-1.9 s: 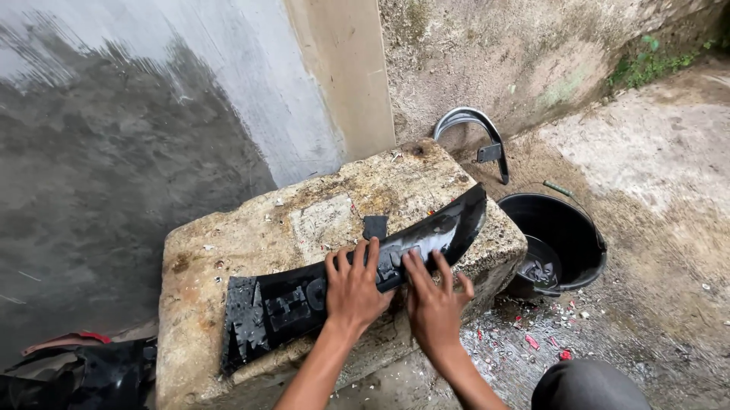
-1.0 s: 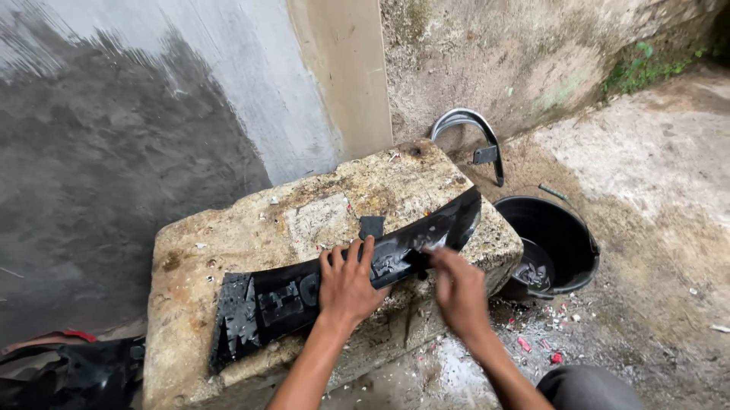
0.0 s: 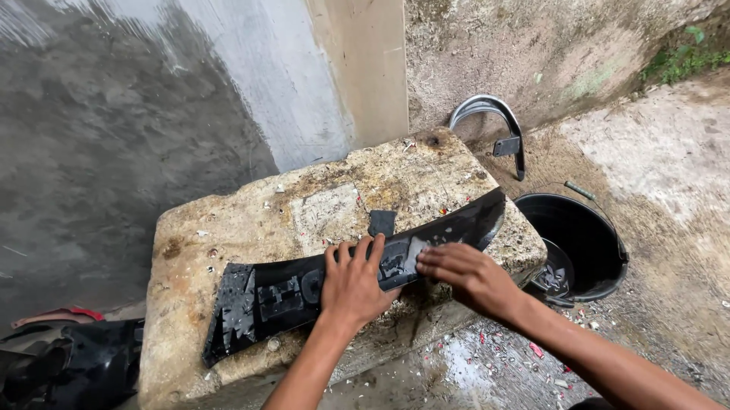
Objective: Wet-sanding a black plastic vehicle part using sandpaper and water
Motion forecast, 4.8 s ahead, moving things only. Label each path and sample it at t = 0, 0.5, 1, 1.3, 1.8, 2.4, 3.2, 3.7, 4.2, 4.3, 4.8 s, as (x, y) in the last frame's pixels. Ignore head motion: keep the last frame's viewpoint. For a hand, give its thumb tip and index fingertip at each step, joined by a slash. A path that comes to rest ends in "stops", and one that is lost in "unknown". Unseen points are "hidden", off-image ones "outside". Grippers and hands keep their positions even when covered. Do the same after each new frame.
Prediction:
small gray piece of sandpaper: (417, 249) (418, 239) (421, 227) (420, 232) (422, 228) (421, 243) (419, 245) (422, 227) (424, 229) (424, 245) (424, 235)
right hand: (442, 269)/(417, 269) (442, 253)/(422, 249) (441, 249)/(416, 238) (442, 253)/(420, 241) (436, 249)/(417, 238) (447, 259)/(420, 248) (447, 268)/(419, 252) (439, 247)/(419, 231) (440, 255)/(420, 237) (451, 274)/(425, 256) (443, 257)/(419, 242)

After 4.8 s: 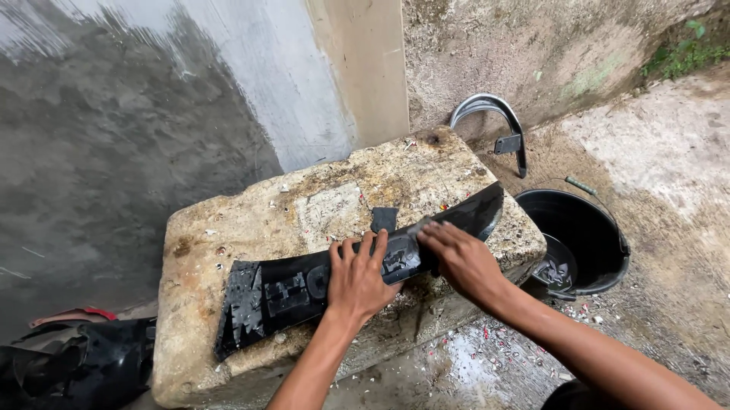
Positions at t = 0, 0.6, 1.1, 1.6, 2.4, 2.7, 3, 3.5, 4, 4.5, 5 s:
right hand: (442, 248)/(419, 234) (451, 255)/(423, 239) (450, 257)/(421, 244) (444, 234)/(423, 221) (443, 259)/(414, 251) (452, 244)/(429, 237) (448, 235)/(429, 227) (450, 255)/(419, 248) (445, 245)/(421, 241) (443, 239)/(427, 230) (449, 254)/(426, 250)

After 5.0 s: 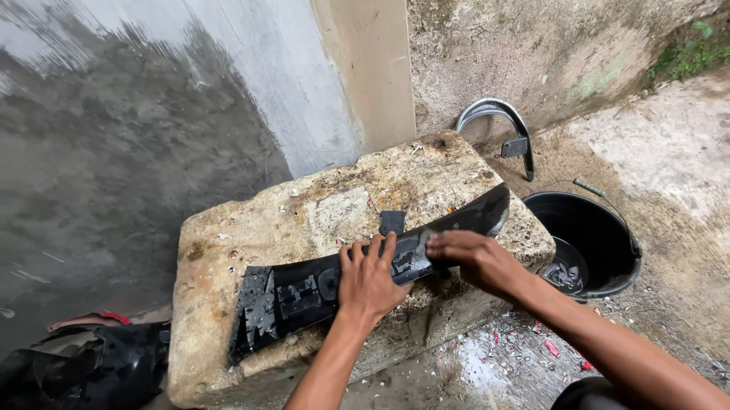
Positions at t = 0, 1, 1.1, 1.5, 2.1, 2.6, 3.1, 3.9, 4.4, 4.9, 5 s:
small gray piece of sandpaper: (428, 241) (431, 225) (428, 230) (428, 233) (426, 250) (434, 224) (431, 227) (429, 236) (424, 246) (424, 236) (436, 219)
right hand: (457, 260)/(434, 255) (455, 240)/(435, 237) (448, 250)/(430, 243) (446, 256)/(429, 246) (458, 268)/(430, 264) (456, 246)/(432, 237) (452, 241)/(429, 239) (440, 260)/(424, 249) (441, 267)/(428, 253) (440, 259)/(426, 244) (450, 246)/(433, 235)

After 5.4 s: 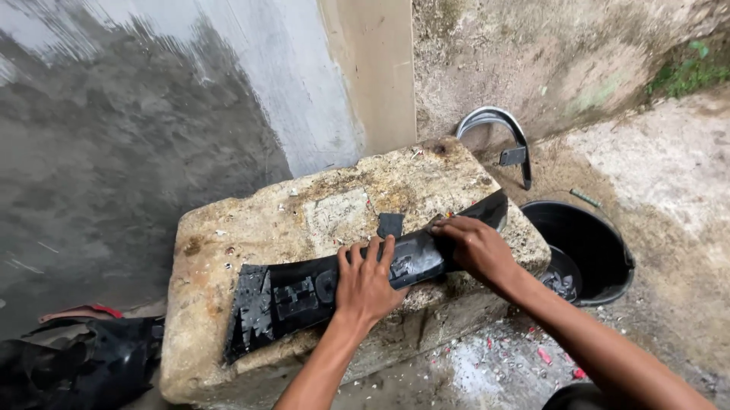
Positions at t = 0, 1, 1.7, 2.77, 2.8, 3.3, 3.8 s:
small gray piece of sandpaper: (435, 223) (422, 246) (428, 234) (435, 220) (433, 223) (424, 244) (433, 227)
right hand: (453, 242)/(437, 233) (450, 267)/(421, 261) (451, 249)/(426, 244) (453, 245)/(432, 234) (453, 246)/(431, 235) (449, 272)/(420, 257) (452, 249)/(431, 236)

